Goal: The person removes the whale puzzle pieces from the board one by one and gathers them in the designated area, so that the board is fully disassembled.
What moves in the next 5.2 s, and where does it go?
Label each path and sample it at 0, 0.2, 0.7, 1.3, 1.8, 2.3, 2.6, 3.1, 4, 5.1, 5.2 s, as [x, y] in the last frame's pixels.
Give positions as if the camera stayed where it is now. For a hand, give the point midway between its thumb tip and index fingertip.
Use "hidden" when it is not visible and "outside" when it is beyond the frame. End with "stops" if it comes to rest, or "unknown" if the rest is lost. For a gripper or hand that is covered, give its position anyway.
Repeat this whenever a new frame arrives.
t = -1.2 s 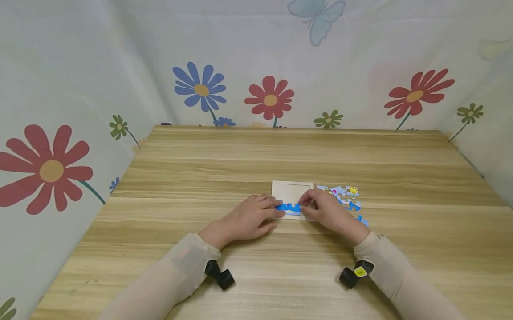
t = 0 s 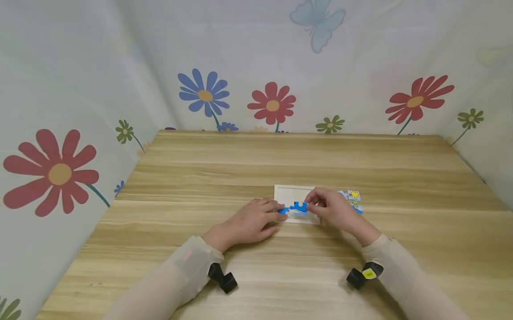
blue whale puzzle edge piece: [299, 209] [303, 206] [317, 203] [335, 211] [339, 220] [341, 223] [343, 224] stops
right hand: [300, 204] [304, 202] [318, 199] [333, 206] [337, 216] [340, 219] [341, 219] [334, 213] [302, 200] [277, 205] [277, 205]

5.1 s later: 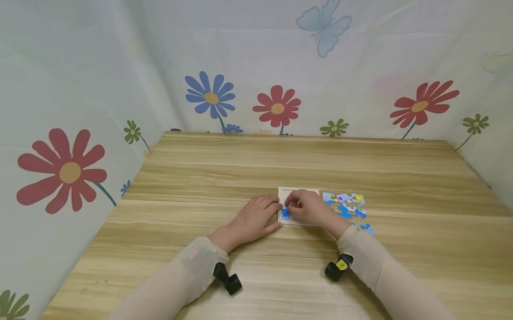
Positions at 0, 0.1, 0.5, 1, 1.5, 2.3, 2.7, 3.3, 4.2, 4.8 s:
blue whale puzzle corner piece: [286, 214] [286, 214] [286, 214] [287, 213] [294, 211] [326, 208] [336, 213] [336, 222] [331, 227] [330, 227]
right hand: [281, 206] [281, 207] [282, 207] [284, 206] [291, 202] [321, 200] [332, 204] [331, 214] [324, 218] [324, 219]

